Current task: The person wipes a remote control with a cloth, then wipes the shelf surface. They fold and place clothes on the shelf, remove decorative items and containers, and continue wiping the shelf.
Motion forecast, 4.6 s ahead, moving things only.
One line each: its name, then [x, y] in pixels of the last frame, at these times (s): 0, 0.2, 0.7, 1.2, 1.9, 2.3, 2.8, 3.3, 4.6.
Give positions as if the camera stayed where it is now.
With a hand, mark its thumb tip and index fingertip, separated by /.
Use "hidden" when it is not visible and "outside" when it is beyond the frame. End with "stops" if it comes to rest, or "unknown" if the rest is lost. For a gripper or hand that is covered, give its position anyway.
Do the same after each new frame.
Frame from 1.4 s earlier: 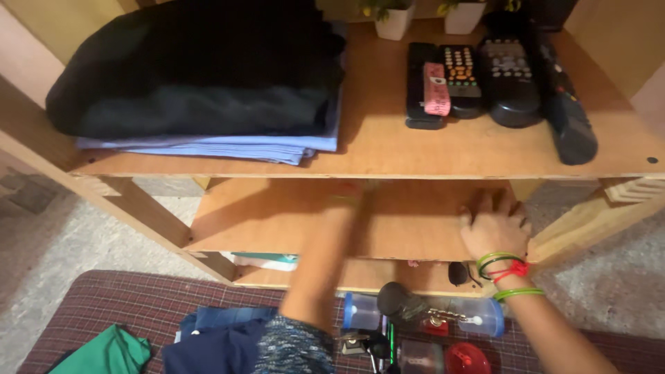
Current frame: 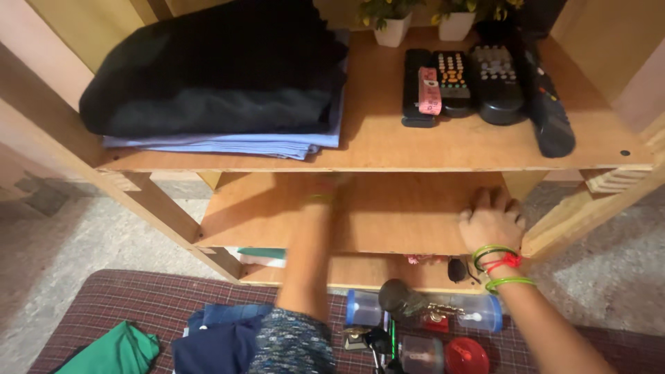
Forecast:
white cleaning cloth: hidden hidden [419, 193] [233, 205] [329, 228] [260, 228] [324, 227] [314, 221] [316, 177]
left hand: [400, 190]/[395, 179] [330, 175]/[322, 167] [440, 205]/[438, 191] [255, 214]/[247, 210] [352, 253]/[326, 216] [286, 235]/[255, 213] [342, 245]/[323, 214] [335, 234]/[311, 207] [357, 196]/[353, 179]

